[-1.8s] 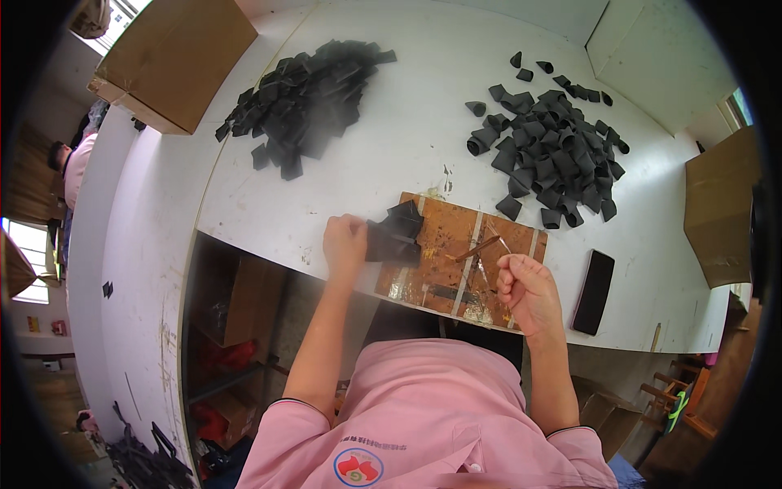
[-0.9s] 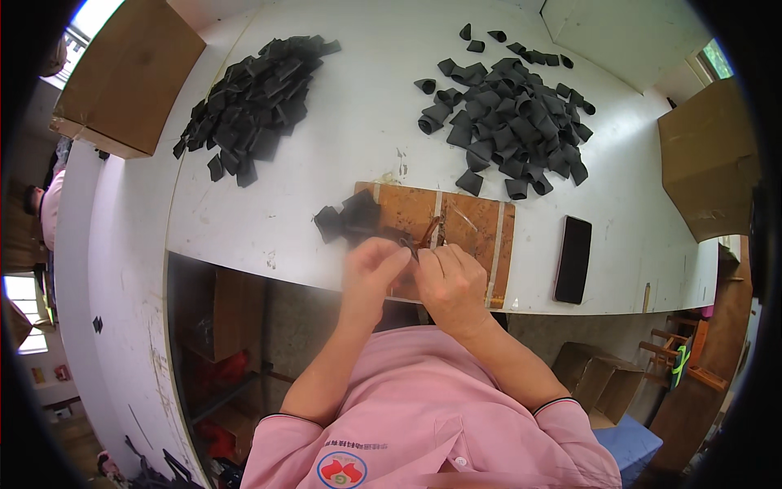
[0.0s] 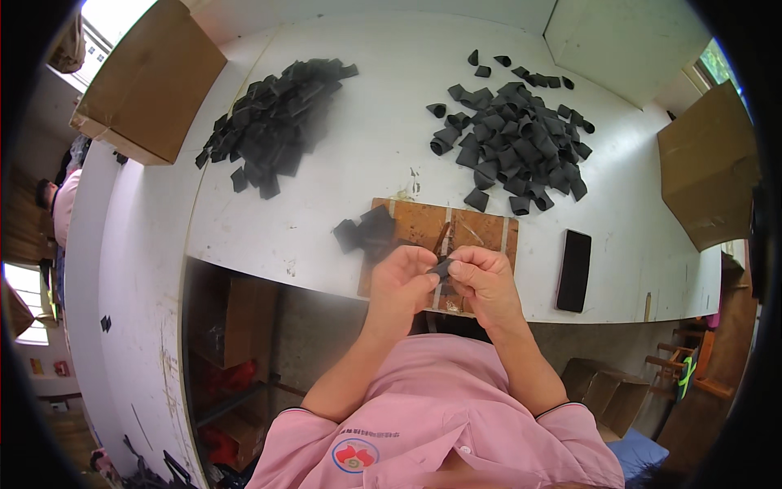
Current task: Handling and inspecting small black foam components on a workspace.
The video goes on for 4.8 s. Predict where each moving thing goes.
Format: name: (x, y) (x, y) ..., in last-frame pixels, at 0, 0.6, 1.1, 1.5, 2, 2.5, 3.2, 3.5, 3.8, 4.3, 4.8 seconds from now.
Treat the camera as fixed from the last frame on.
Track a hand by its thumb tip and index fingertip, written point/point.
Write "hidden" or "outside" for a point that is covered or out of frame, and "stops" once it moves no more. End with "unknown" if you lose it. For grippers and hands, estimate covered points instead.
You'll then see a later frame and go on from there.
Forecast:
black foam sleeve: (441, 269) (440, 240) (441, 242) (425, 235) (531, 138) hidden hidden hidden hidden hidden hidden
black foam sleeve: hidden hidden hidden hidden (378, 225) (358, 230) (444, 286) (445, 261) (428, 269) (438, 274) (440, 243)
left hand: (431, 274)/(430, 258) (411, 229)/(422, 220) (433, 233)/(436, 225) (395, 229)/(405, 226) (366, 220)/(357, 207) (344, 231)/(343, 232) (426, 282)/(427, 281) (426, 280)/(426, 280) (420, 271)/(419, 268) (422, 271)/(422, 253) (414, 234)/(420, 217)
right hand: (452, 267)/(452, 269) (448, 219)/(449, 240) (432, 257)/(450, 230) (447, 246)/(454, 239) (518, 178)/(504, 183) (423, 293)/(419, 275) (448, 277)/(442, 278) (442, 274)/(455, 259) (439, 275)/(441, 268) (452, 268)/(444, 276) (449, 215)/(445, 240)

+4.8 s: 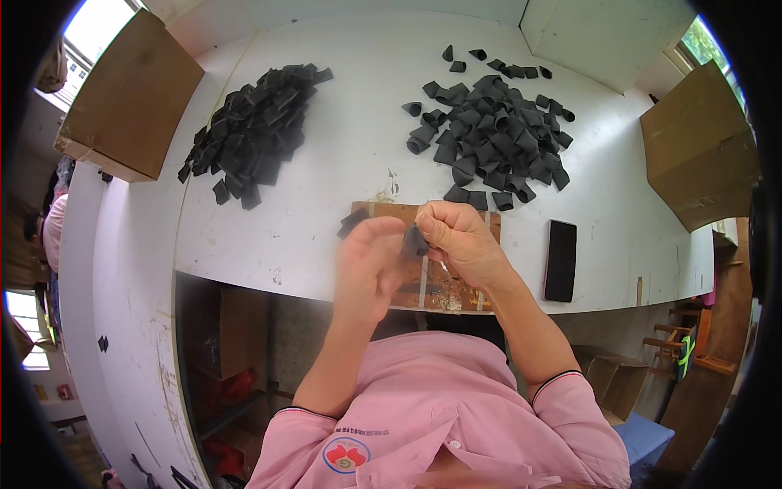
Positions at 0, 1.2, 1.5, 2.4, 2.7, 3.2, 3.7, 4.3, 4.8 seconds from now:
black foam sleeve: (414, 242) (395, 239) (410, 218) (421, 185) (424, 176) stops
black foam sleeve: hidden hidden hidden (392, 254) (409, 260) (408, 258) (412, 267) (412, 236) (412, 238)
left hand: (387, 235)/(393, 218) (369, 225)/(377, 223) (400, 221)/(401, 215) (391, 254)/(386, 250) (399, 262)/(398, 252) (394, 265)/(388, 244) (390, 258)/(393, 244) (394, 233)/(391, 205) (396, 226)/(396, 205)
right hand: (419, 214)/(419, 239) (411, 241)/(424, 240) (415, 236)/(428, 233) (428, 263)/(429, 264) (409, 274)/(420, 266) (417, 259)/(421, 253) (432, 248)/(429, 268) (415, 216)/(421, 238) (419, 213)/(421, 225)

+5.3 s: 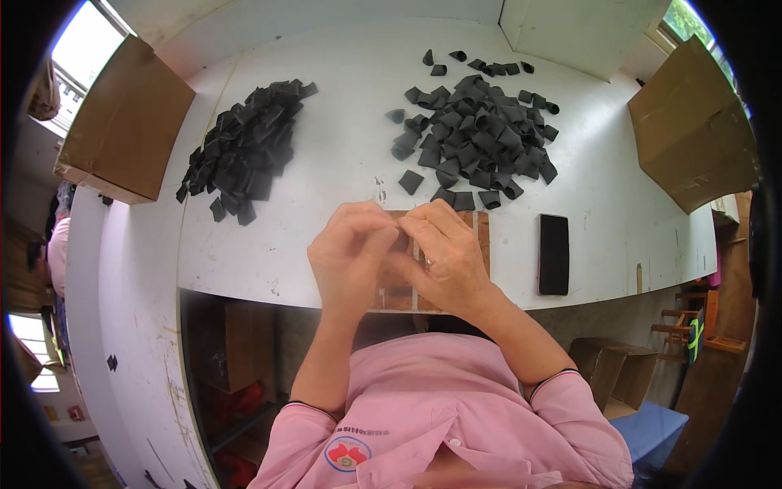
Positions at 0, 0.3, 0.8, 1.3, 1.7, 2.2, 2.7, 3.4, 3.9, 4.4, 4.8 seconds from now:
black foam sleeve: (398, 238) (369, 229) (383, 233) hidden hidden hidden hidden hidden hidden hidden hidden
black foam sleeve: hidden hidden hidden (349, 230) (351, 233) (386, 251) (397, 272) (392, 244) (377, 235) (377, 237) (384, 239)
left hand: (384, 232)/(385, 225) (336, 224)/(346, 225) (364, 227)/(365, 207) (356, 255)/(356, 240) (349, 248)/(350, 243) (380, 264)/(378, 260) (380, 270)/(379, 259) (378, 240)/(370, 212) (362, 234)/(368, 224) (357, 240)/(361, 228) (372, 242)/(373, 227)
right hand: (386, 260)/(399, 230) (396, 246)/(401, 231) (409, 241)/(417, 237) (428, 252)/(419, 266) (414, 269)/(411, 278) (397, 269)/(397, 258) (412, 266)/(412, 273) (405, 222)/(412, 223) (390, 254)/(400, 234) (394, 242)/(404, 235) (400, 245)/(409, 240)

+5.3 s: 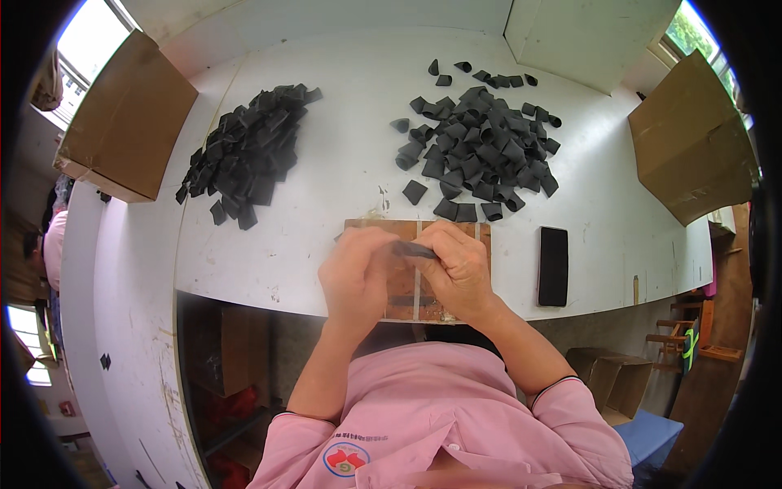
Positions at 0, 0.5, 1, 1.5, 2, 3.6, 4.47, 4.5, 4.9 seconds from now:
black foam sleeve: (412, 249) (404, 246) (387, 246) (386, 247) hidden hidden hidden hidden hidden
black foam sleeve: hidden hidden hidden hidden (345, 256) (404, 285) (402, 254) (400, 253) (389, 254)
left hand: (390, 243)/(393, 238) (377, 242)/(383, 231) (374, 244)/(379, 244) (382, 249)/(385, 262) (352, 269)/(347, 261) (388, 281)/(388, 270) (390, 248)/(392, 232) (375, 241)/(380, 235) (353, 244)/(366, 245)
right hand: (409, 257)/(416, 252) (407, 257)/(415, 249) (408, 262)/(423, 265) (407, 254)/(418, 258) (439, 210)/(429, 222) (417, 275)/(414, 289) (398, 267)/(414, 240) (396, 267)/(412, 240) (409, 261)/(419, 255)

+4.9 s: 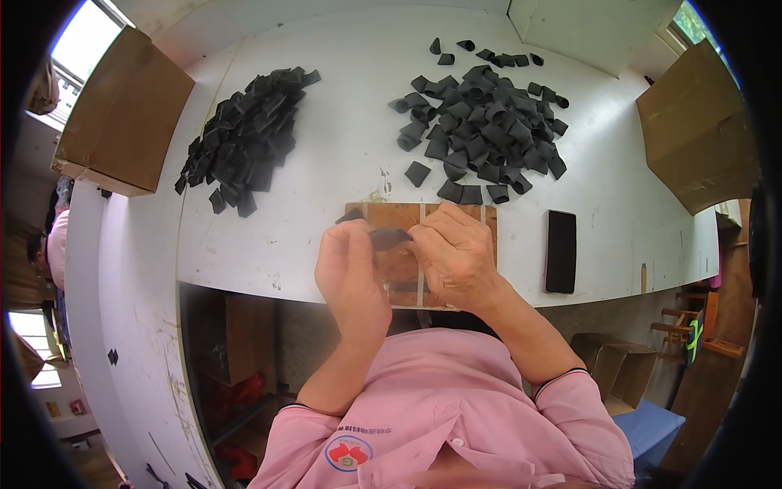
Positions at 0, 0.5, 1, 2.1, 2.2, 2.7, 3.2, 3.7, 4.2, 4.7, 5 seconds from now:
black foam sleeve: hidden hidden (353, 226) (423, 293) (423, 292) (455, 298) (453, 301) (431, 270) (421, 274) (403, 246) (399, 237)
left hand: (351, 229)/(364, 230) (380, 231)/(377, 223) (340, 221)/(336, 216) (405, 285)/(397, 268) (420, 297)/(409, 274) (432, 303)/(441, 302) (435, 290)/(435, 289) (422, 281)/(418, 275) (405, 272)/(407, 262) (380, 235)/(387, 221) (395, 234)/(391, 212)
right hand: (410, 245)/(420, 240) (407, 237)/(419, 232) (428, 256)/(423, 261) (443, 259)/(437, 261) (448, 263)/(444, 266) (454, 274)/(440, 286) (452, 274)/(446, 275) (434, 278)/(437, 271) (434, 265)/(435, 277) (406, 219)/(410, 241) (415, 240)/(427, 215)

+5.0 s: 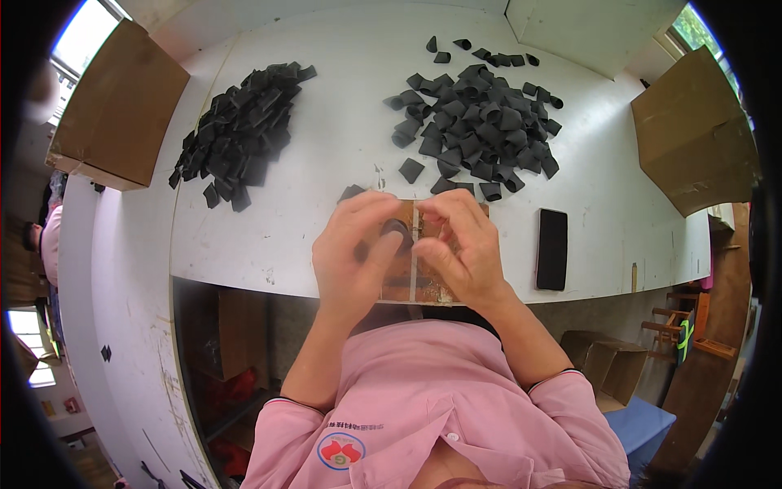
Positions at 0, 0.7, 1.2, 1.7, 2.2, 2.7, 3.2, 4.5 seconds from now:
black foam sleeve: (352, 194) (352, 194) (352, 194) (352, 194) (358, 198) (405, 274) (431, 280) (412, 264)
left hand: (390, 231)/(387, 210) (361, 231)/(367, 219) (384, 232)/(389, 220) (387, 236)/(386, 228) (349, 195)/(339, 188) (390, 264)/(397, 267) (406, 273)/(410, 272) (391, 258)/(389, 248)
right hand: (410, 237)/(422, 212) (410, 245)/(416, 235) (400, 241)/(405, 231) (402, 237)/(410, 236) (454, 206)/(443, 214) (406, 289)/(402, 257) (438, 261)/(430, 270) (423, 253)/(418, 265)

